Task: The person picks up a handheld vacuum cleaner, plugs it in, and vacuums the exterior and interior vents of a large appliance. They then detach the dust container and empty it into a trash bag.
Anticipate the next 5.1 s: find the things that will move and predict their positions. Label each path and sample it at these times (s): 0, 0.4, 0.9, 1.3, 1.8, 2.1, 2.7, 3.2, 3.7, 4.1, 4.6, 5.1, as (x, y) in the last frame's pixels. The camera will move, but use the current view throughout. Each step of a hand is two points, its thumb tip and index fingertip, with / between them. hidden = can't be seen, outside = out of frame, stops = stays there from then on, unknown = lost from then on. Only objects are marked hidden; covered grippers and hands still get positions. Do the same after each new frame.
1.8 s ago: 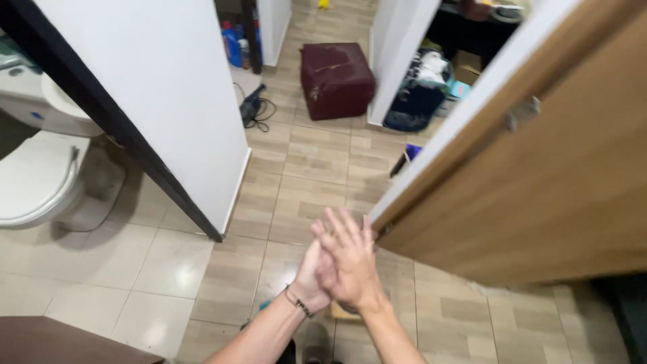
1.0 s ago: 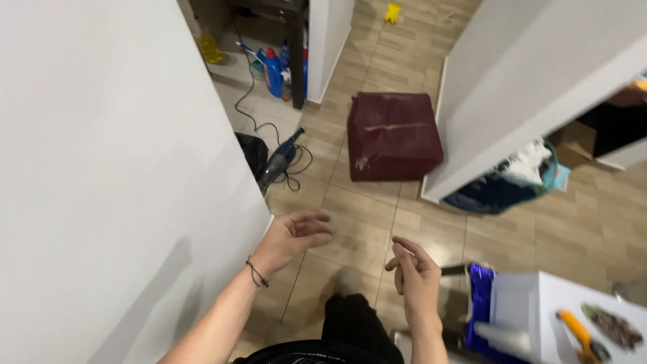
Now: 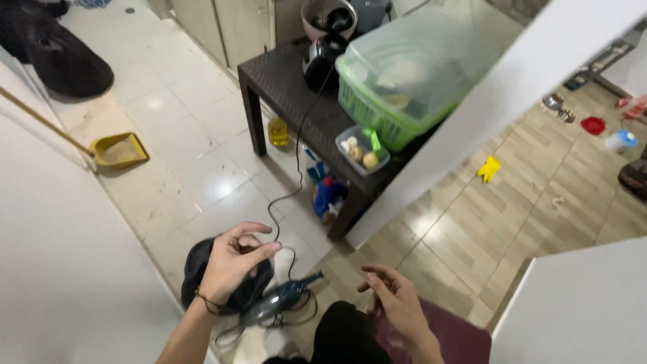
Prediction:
blue handheld vacuum cleaner: (277, 300) (277, 300) (277, 300) (277, 300) (277, 300) (277, 300) (277, 300) (277, 300) (277, 300) (277, 300) (277, 300) (262, 284)
black vacuum power plug with red-tagged cord: hidden outside outside (487, 1) outside outside (218, 107) (208, 273) (316, 281) (316, 344) (270, 332) (263, 320)
left hand: (273, 246)/(270, 235) (305, 103)/(304, 95) (329, 65)/(330, 66) (331, 67)/(333, 67) (305, 43)/(299, 43) (259, 36)/(244, 32) (246, 136)/(248, 140) (186, 302)/(187, 295) (306, 269)/(294, 279) (313, 320)/(321, 315) (278, 321)/(289, 323) (271, 317)/(281, 318)
right hand: (371, 278)/(363, 269) (386, 72)/(378, 70) outside (485, 0)/(483, 5) outside outside (248, 158)/(254, 163) (301, 231)/(299, 223) (298, 267)/(296, 271) (342, 307)/(330, 309) (292, 265)/(289, 265) (283, 247)/(269, 242)

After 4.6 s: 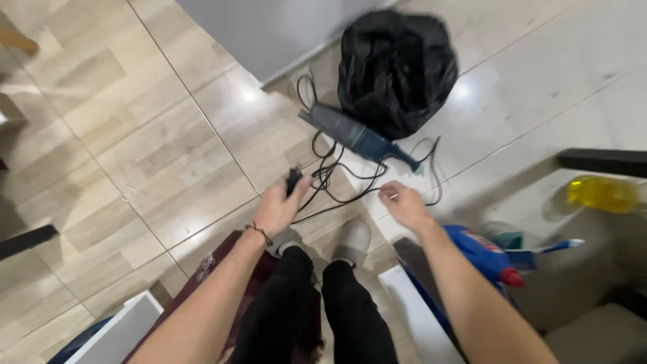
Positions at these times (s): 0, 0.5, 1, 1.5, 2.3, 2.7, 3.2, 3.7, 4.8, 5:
blue handheld vacuum cleaner: (354, 134) (353, 135) (346, 150) (321, 194) outside hidden hidden hidden hidden hidden
black vacuum power plug with red-tagged cord: (293, 180) (302, 154) (288, 167) (75, 236) hidden hidden hidden hidden hidden hidden
left hand: (309, 178)/(302, 193) (314, 152)/(309, 167) (302, 165)/(295, 185) (97, 225)/(137, 240) unknown
right hand: (384, 198)/(383, 191) (398, 172)/(410, 153) (377, 202)/(381, 205) (397, 284)/(392, 271) outside unknown

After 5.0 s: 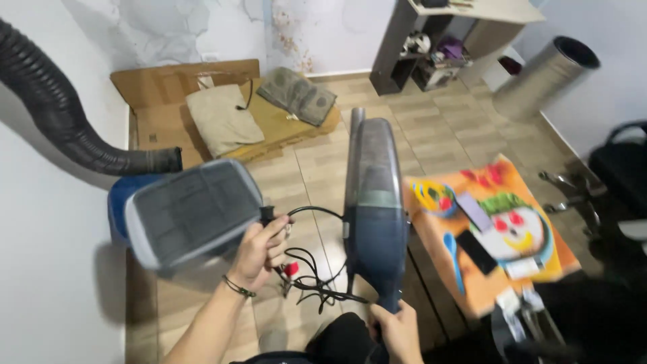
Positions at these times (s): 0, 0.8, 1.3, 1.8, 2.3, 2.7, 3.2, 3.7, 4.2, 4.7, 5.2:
blue handheld vacuum cleaner: (376, 205) (353, 51) (299, 12) (248, 10) (219, 73) (213, 101) (207, 103) stops
black vacuum power plug with red-tagged cord: (267, 215) (257, 21) (242, 17) (217, 18) (215, 67) (220, 95) (225, 96) (222, 63) (220, 65) (214, 62) (214, 61)
left hand: (283, 219)/(289, 223) (266, 23)/(272, 22) (251, 15)/(255, 20) (223, 15)/(230, 25) (217, 60)/(219, 71) (223, 92)/(223, 98) (229, 95)/(229, 101) (224, 63)/(222, 69) (219, 66)/(221, 70) (214, 61)/(217, 67) (214, 61)/(216, 65)
right hand: (376, 310)/(377, 314) (387, 101)/(387, 103) (334, 30)/(338, 39) (280, 10)/(287, 17) (253, 78)/(256, 78) (240, 106)/(242, 107) (234, 83)/(236, 87) (280, 103)/(282, 105) (276, 102)/(280, 106) (275, 105)/(281, 110) (278, 113)/(283, 116)

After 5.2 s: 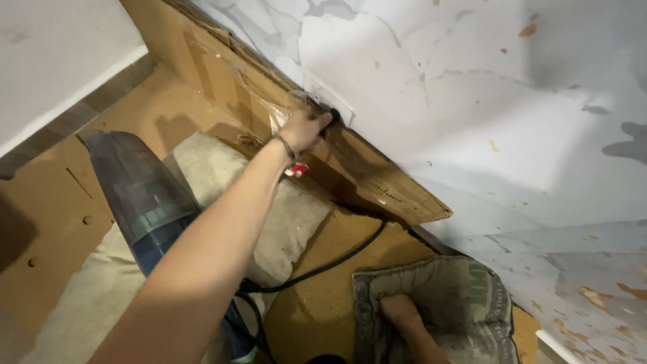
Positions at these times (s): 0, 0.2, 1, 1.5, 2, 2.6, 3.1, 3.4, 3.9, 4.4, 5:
blue handheld vacuum cleaner: (152, 212) (152, 212) (152, 212) (195, 222) (111, 287) outside outside outside outside outside outside
left hand: (329, 116)/(327, 129) (330, 112)/(324, 129) outside outside outside outside outside outside outside outside outside
right hand: (382, 297)/(389, 302) (383, 295)/(387, 294) (277, 310)/(277, 285) (209, 302)/(253, 259) outside/(214, 335) outside outside outside outside outside outside

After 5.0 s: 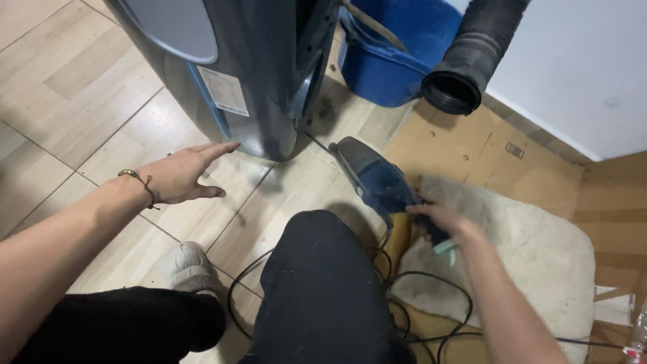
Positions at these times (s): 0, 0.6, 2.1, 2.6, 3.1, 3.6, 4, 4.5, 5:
blue handheld vacuum cleaner: (379, 182) (368, 138) (368, 138) (395, 147) (394, 147) (398, 158) (402, 151) (425, 151) (406, 177)
left hand: (221, 193)/(234, 145) (229, 194)/(240, 157) (222, 193)/(235, 143) (234, 187)/(249, 143) (241, 183)/(256, 138) (245, 175)/(260, 133) stops
right hand: (404, 213)/(414, 200) (384, 157)/(387, 156) (397, 165)/(388, 160) (405, 178)/(406, 171) (396, 173)/(398, 173) (397, 214)/(402, 200) (384, 228)/(412, 201) (408, 244)/(445, 220) (426, 245)/(426, 228)

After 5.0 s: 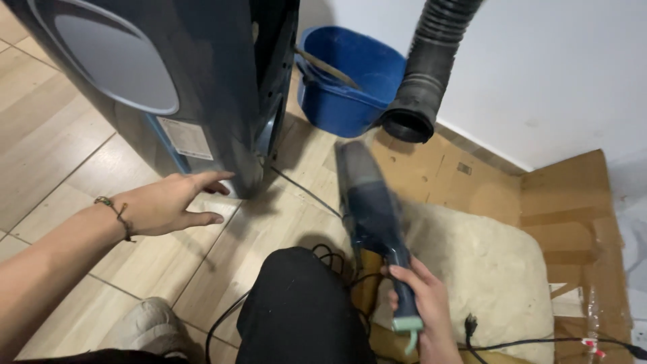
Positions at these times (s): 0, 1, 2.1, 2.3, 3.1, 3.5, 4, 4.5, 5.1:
blue handheld vacuum cleaner: (371, 207) (370, 202) (335, 220) (356, 194) (333, 163) (353, 178) (338, 178) (341, 176) (321, 167)
left hand: (215, 220)/(228, 176) (226, 217)/(236, 175) (217, 222)/(227, 182) (221, 226)/(231, 183) (215, 227)/(224, 189) (214, 226)/(222, 186) (222, 228)/(230, 182) (194, 244)/(205, 191) (251, 257)/(275, 214)
right hand: (398, 273)/(396, 255) (413, 205)/(413, 190) (375, 234)/(377, 224) (396, 217)/(398, 209) (366, 161)/(369, 168) (392, 177)/(393, 184) (374, 184)/(374, 189) (377, 188)/(371, 183) (343, 188)/(337, 184)

